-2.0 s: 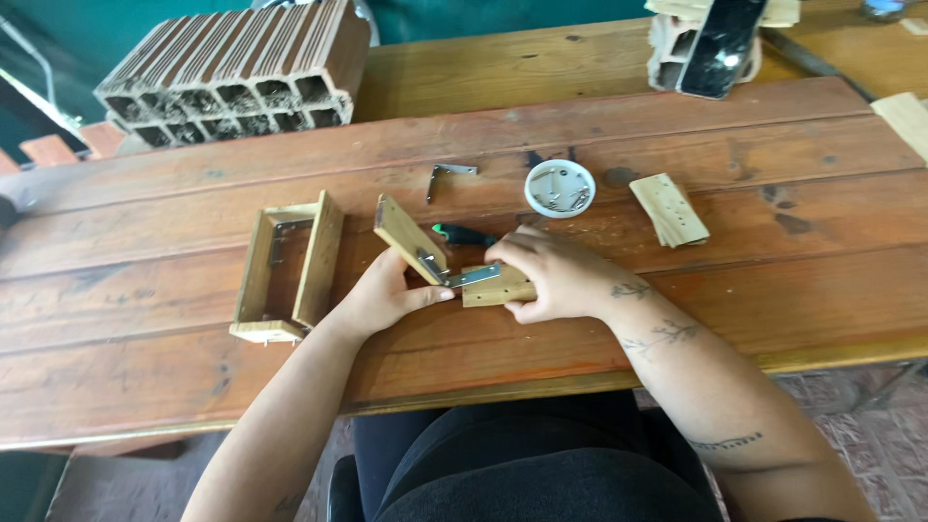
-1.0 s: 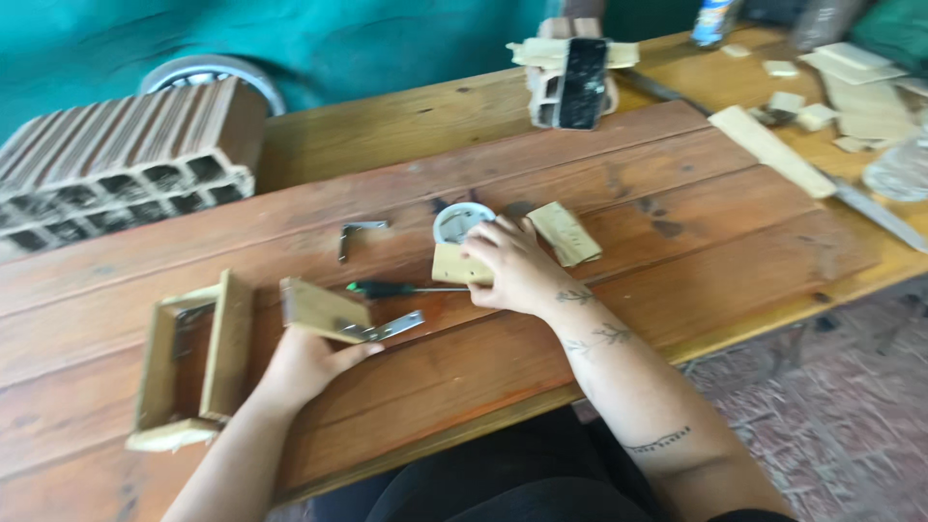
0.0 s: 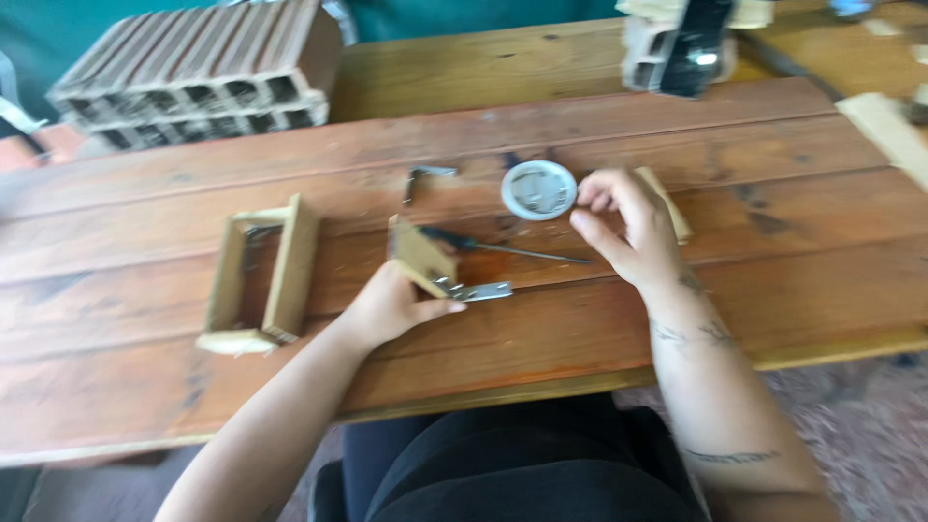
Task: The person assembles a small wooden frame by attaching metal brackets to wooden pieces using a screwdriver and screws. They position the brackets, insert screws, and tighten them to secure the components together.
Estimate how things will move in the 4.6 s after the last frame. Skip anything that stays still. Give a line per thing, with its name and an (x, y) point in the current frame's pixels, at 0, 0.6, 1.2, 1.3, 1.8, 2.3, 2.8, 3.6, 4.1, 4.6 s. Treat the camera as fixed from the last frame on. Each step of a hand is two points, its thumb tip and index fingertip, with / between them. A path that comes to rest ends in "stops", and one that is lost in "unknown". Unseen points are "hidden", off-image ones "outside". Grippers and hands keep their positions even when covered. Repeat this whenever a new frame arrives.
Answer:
wooden piece with metal bracket: (423, 258) (391, 253) (440, 276) (439, 284) (445, 287) (457, 282) (462, 280) (463, 281) (467, 286) (466, 290)
green and black screwdriver: (480, 245) (480, 245) (480, 245) (480, 245) (480, 245) (473, 245) (479, 233) (522, 168) (523, 176) (497, 198)
small metal screw: hidden (435, 268) (473, 281) (473, 289) stops
left hand: (465, 308)/(455, 277) (444, 288)/(427, 230) (434, 310)/(425, 249) (431, 318)/(431, 258) (433, 315)/(434, 263) (446, 306)/(446, 287) (450, 301)/(444, 288) (471, 316)/(468, 275) (483, 299)/(477, 280) (481, 300)/(479, 279)
right hand: (566, 219)/(579, 198) (461, 276)/(459, 257) (491, 274)/(494, 270) (491, 280)/(496, 278) (497, 280)/(489, 272) (494, 249)/(488, 241) (500, 244)/(501, 243) (513, 192)/(510, 179) (509, 199)/(510, 187) (488, 217)/(488, 209)

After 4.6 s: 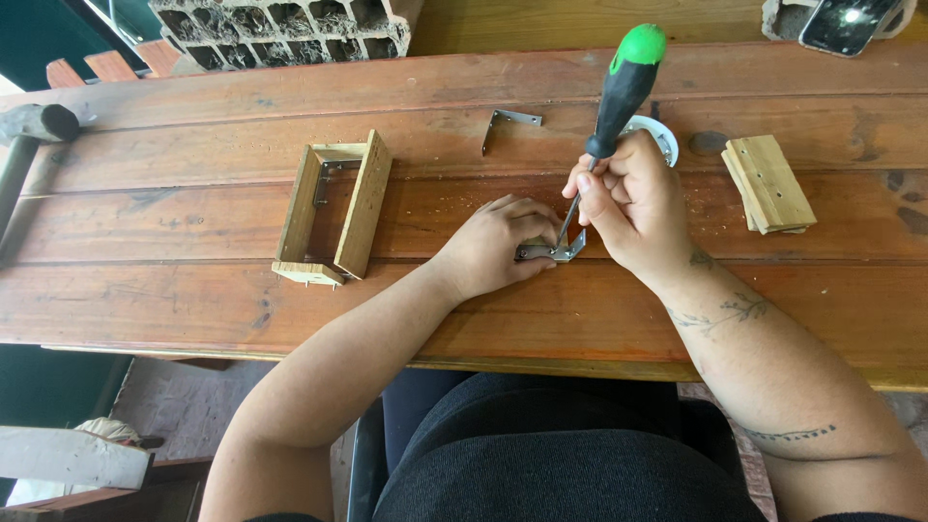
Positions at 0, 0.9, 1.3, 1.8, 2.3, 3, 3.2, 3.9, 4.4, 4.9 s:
wooden piece with metal bracket: (538, 252) (557, 252) (556, 252) (545, 251) (544, 249) (548, 248) stops
green and black screwdriver: (596, 154) (591, 156) (612, 133) (609, 146) (603, 160) (607, 168) (643, 155) (617, 153) (592, 144) (604, 139)
left hand: (553, 266)/(554, 242) (573, 246)/(566, 238) (574, 247)/(567, 238) (565, 266)/(556, 245) (566, 268)/(562, 241) (569, 261)/(563, 241) stops
right hand: (583, 174)/(584, 165) (566, 182)/(574, 162) (563, 76)/(607, 18) (588, 60)/(574, 36) (586, 87)/(559, 79) (674, 37)/(592, 83) (653, 34)/(607, 77) (703, 45)/(624, 36) (650, 17)/(568, 54) (647, 35)/(591, 41)

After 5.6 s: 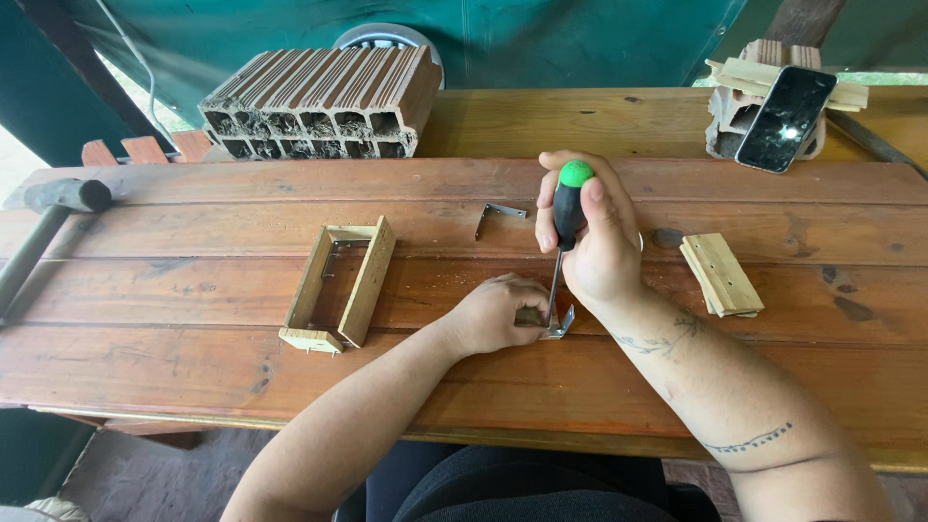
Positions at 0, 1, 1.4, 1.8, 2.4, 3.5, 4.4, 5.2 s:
right hand: (593, 184)/(553, 162) (550, 217)/(556, 181) (559, 219)/(554, 168) (565, 207)/(533, 179) (578, 204)/(545, 179) (591, 204)/(539, 189) (576, 210)/(537, 182) (589, 203)/(545, 171)

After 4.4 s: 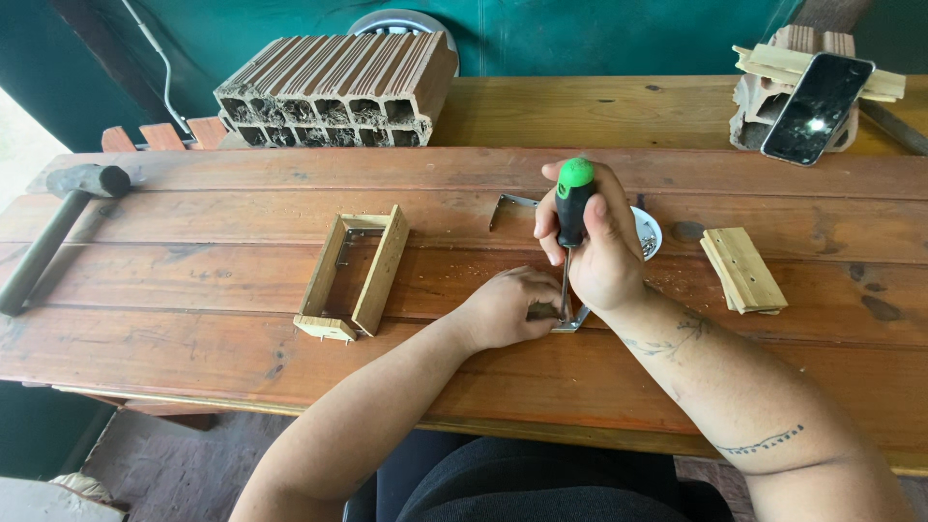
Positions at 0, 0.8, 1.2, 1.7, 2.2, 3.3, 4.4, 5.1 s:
green and black screwdriver: (568, 241) (577, 237) (655, 165) (575, 222) (562, 246) stops
small metal screw: hidden hidden hidden hidden hidden (554, 315) (593, 223) hidden
left hand: (558, 326)/(562, 315) (560, 325)/(558, 313) (557, 323)/(559, 317) (557, 328)/(555, 315) (555, 335)/(556, 316) (530, 339)/(523, 315) (526, 338)/(521, 317) (534, 333)/(530, 311)
right hand: (598, 200)/(557, 170) (612, 192)/(565, 159) (690, 124)/(681, 66) (564, 198)/(564, 159) (552, 230)/(549, 193) (555, 313)/(558, 312) (600, 222)/(603, 215) (569, 234)/(574, 217)

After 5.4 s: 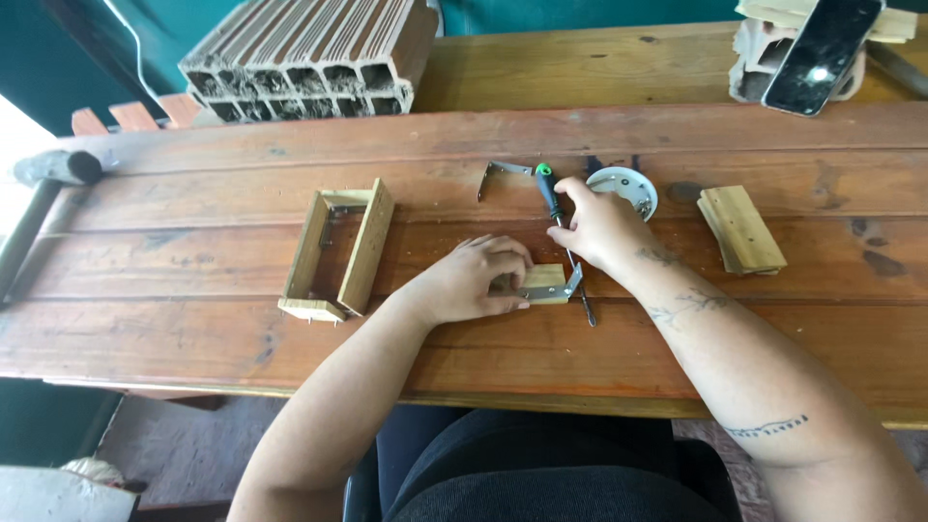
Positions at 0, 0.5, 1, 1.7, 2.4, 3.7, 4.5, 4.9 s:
green and black screwdriver: (558, 218) (607, 144) (604, 159) (571, 209) (575, 217) (538, 209) (550, 217) (557, 196)
left hand: (524, 306)/(516, 287) (526, 297)/(535, 273) (533, 300)/(537, 291) (535, 299)/(540, 288) (536, 300)/(541, 289) (546, 297)/(537, 292) (548, 303)/(540, 285) (546, 303)/(541, 286)
right hand: (553, 234)/(557, 195) (614, 167)/(622, 94) (597, 176)/(605, 123) (564, 221)/(598, 186) (568, 226)/(607, 189) (528, 145)/(523, 128) (552, 162)/(536, 134) (594, 101)/(536, 113)

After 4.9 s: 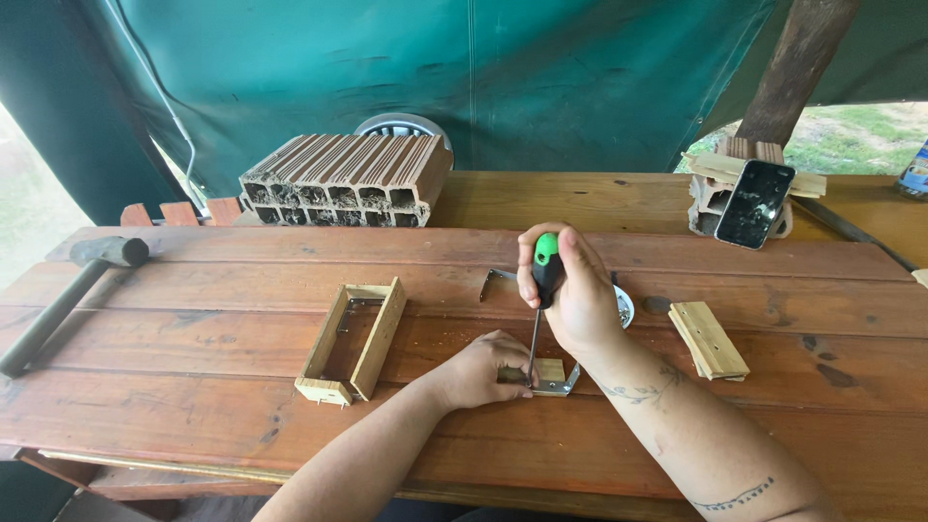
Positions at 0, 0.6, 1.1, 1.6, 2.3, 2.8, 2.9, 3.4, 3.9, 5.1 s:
green and black screwdriver: (544, 300) (543, 313) (534, 320) (535, 313) (530, 308) (531, 322) (531, 325) (527, 319) (537, 318) (540, 309)
right hand: (570, 233)/(528, 238) (577, 264)/(527, 254) (561, 280)/(526, 242) (560, 269)/(519, 241) (529, 283)/(533, 255) (560, 284)/(521, 270) (570, 287)/(512, 279) (557, 275)/(503, 278) (566, 273)/(520, 287) (543, 280)/(542, 251)

